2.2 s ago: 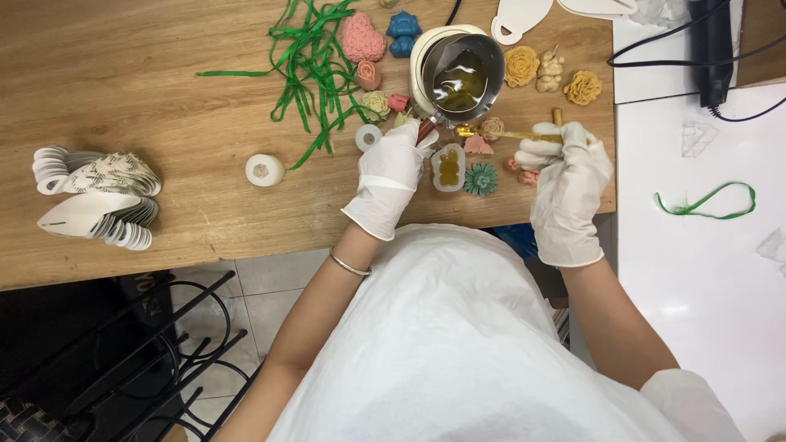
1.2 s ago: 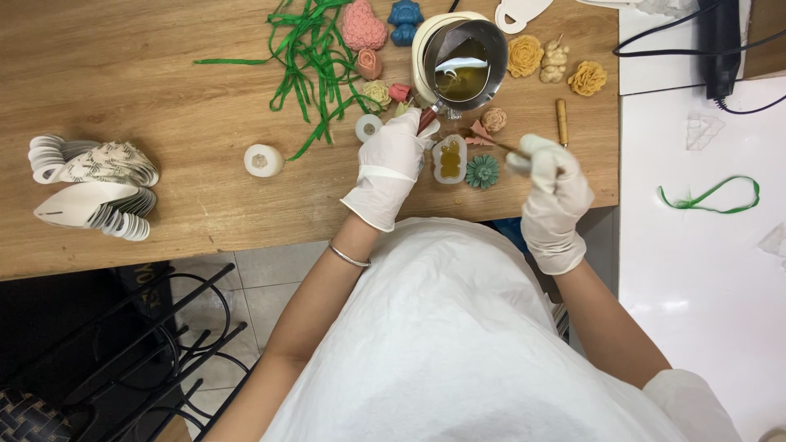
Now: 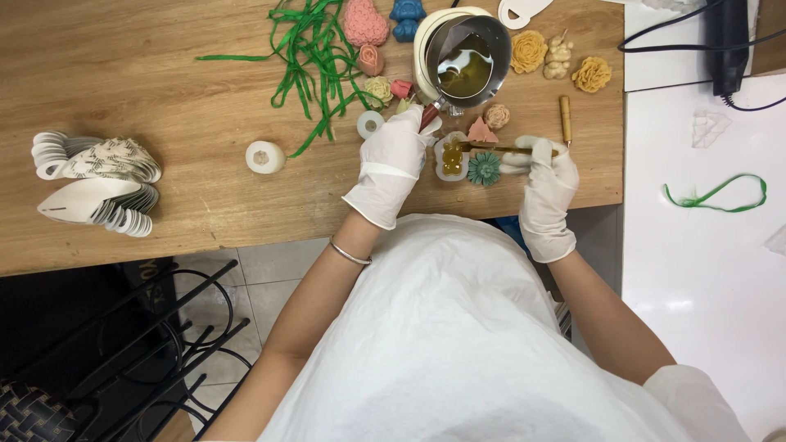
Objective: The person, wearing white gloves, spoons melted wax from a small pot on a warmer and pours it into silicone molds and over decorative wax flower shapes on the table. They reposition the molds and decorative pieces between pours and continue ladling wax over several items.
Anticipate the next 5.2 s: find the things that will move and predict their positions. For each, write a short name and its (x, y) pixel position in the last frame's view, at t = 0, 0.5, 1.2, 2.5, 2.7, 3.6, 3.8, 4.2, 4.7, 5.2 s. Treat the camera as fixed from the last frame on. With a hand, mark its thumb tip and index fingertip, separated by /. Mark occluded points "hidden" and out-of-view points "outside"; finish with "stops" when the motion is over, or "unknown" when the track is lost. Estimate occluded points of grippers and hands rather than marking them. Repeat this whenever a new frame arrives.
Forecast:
gold spoon: (501, 149) (495, 155) (512, 75) (484, 139) (478, 149) (499, 80) (505, 103) (491, 159) (468, 172) (508, 77)
left hand: (427, 135)/(420, 123) (434, 125)/(418, 124) (424, 125)/(407, 121) (417, 124)/(408, 119) (419, 125)/(410, 118) (418, 128)/(408, 116) stops
right hand: (543, 140)/(525, 144) (521, 161)/(514, 162) (579, 65)/(560, 66) (512, 134)/(500, 134) (492, 168)/(479, 158) (563, 66)/(540, 70) (572, 92)/(554, 94) (528, 144)/(508, 151) (482, 202)/(472, 181) (573, 63)/(551, 65)

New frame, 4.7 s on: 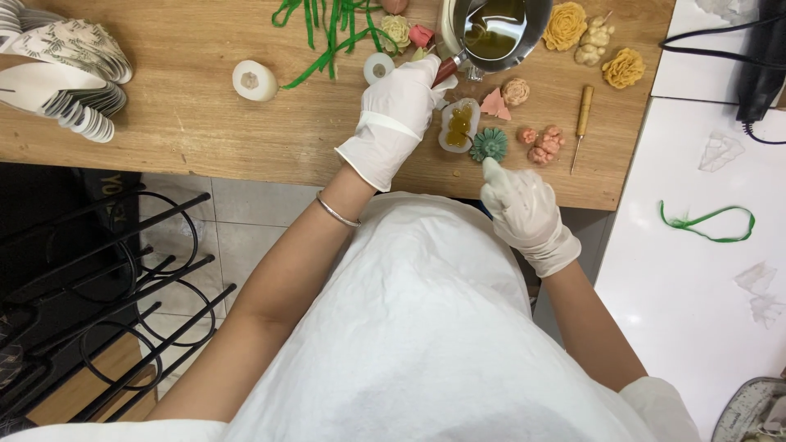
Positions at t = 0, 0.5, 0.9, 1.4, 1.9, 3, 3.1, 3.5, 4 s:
gold spoon: (484, 152) (553, 53) (544, 63) (511, 137) (481, 155) (544, 84) (537, 107) (509, 147) (488, 157)
right hand: (492, 187)/(487, 163) (630, 50)/(603, 48) (624, 60)/(602, 57) (570, 129)/(554, 129) (493, 183)/(484, 167) (627, 84)/(606, 83) (616, 105)/(595, 106) (552, 142)/(531, 144) (504, 189)/(495, 180)

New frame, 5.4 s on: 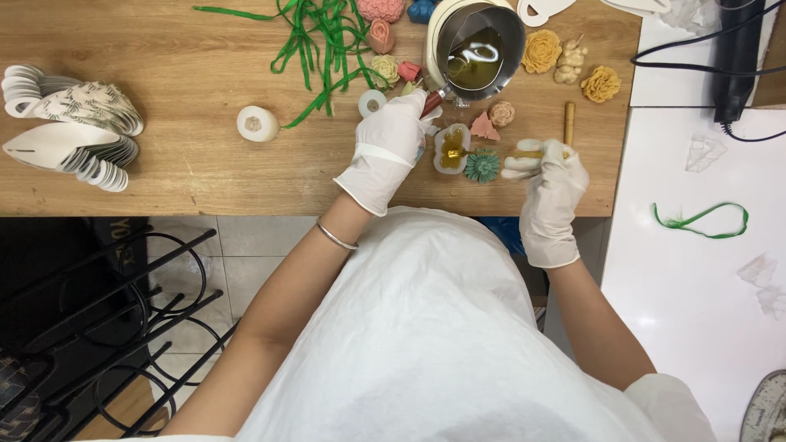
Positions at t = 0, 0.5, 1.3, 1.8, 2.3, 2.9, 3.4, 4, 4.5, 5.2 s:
gold spoon: (501, 153) (474, 173) (527, 77) (528, 101) (495, 163) (478, 170) (522, 84) (519, 127) (486, 168) (517, 148)
right hand: (557, 141)/(541, 144) (487, 195)/(479, 187) (588, 64)/(566, 69) (605, 98)/(588, 97) (535, 155)/(519, 158) (493, 196)/(490, 191) (590, 80)/(568, 82) (590, 123)/(570, 124) (526, 167)/(514, 167) (564, 157)/(547, 161)

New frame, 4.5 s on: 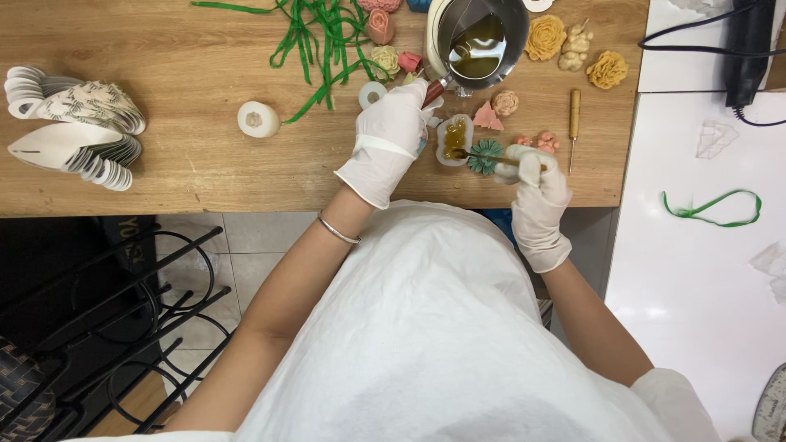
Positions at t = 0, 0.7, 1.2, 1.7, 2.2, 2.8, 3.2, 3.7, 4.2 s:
small steel pot with wooden handle: (483, 41) (478, 33) (469, 13) (476, 16) stops
gold spoon: (491, 158) (523, 138) (503, 43) (498, 35) stops
translucent silicone mold: (454, 140) (454, 140) (454, 140) (454, 140) (454, 140) (454, 140) (450, 140) (435, 141) hidden
multicolored wax flower wreath: hidden (407, 141) (407, 141) (407, 141) (407, 141) (407, 141) (406, 141) (406, 141) (369, 148)
left hand: (431, 109)/(425, 99) (431, 104)/(423, 99) (442, 84)/(434, 94) (400, 58)/(402, 65) (318, 145)/(318, 154) (444, 189)/(442, 112) (449, 184)/(448, 93) (412, 166)/(388, 110) (389, 179)/(348, 123)
right hand: (532, 157)/(520, 157) (573, 146)/(555, 150) (559, 31)/(531, 35) (572, 139)/(614, 115) (455, 186)/(488, 101) (572, 152)/(577, 156) (557, 158)/(563, 160) (442, 135)/(447, 122) (429, 134)/(428, 137)

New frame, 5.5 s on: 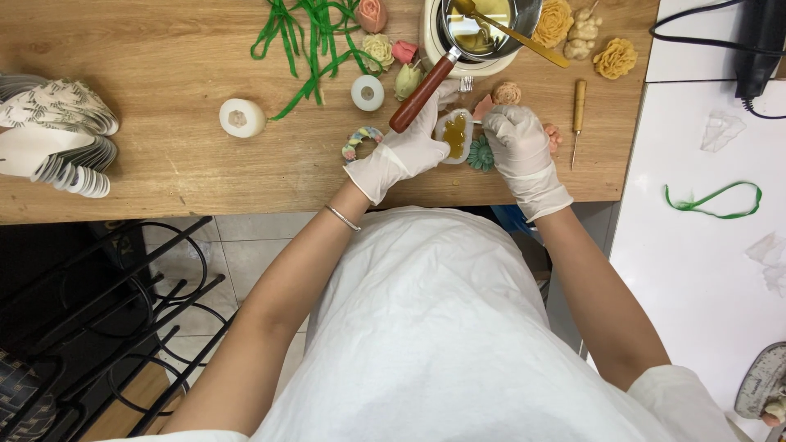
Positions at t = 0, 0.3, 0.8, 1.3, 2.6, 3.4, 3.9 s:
small folded white paper: (478, 122) (474, 117) (465, 111) (466, 109) stops
left hand: (440, 146)/(454, 80) (440, 145)/(452, 78) (440, 144)/(452, 81) (438, 145)/(440, 81) (435, 145)/(422, 84) (439, 142)/(435, 83) (445, 127)/(449, 101)
right hand: (493, 128)/(484, 128) (490, 127)/(482, 128) (483, 118)/(473, 109) (480, 116)/(473, 111) (480, 110)/(476, 106) (480, 113)/(475, 112) (487, 121)/(475, 114)

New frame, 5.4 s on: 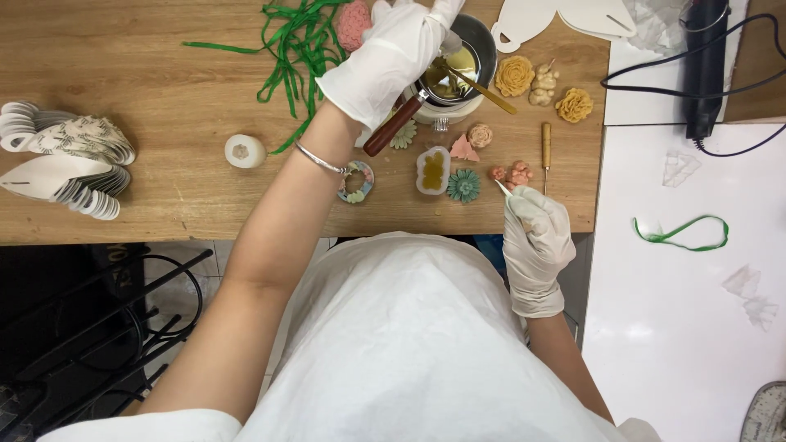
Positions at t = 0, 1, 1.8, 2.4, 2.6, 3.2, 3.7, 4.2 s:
small folded white paper: (504, 189) (469, 68) (481, 162) (499, 176) (501, 180) (508, 189) (511, 200) (510, 212)
left hand: (452, 26)/(465, 8) (334, 29)/(406, 33) (435, 214)/(428, 133) (425, 202)/(452, 137) (431, 191)/(451, 137) (424, 194)/(446, 144) stops
right hand: (508, 199)/(513, 201) (470, 67)/(476, 79) (488, 167)/(492, 168) (504, 181)/(508, 184) (508, 186)/(512, 189) (513, 196)/(519, 197) (515, 204)/(519, 207) (514, 217)/(516, 219)

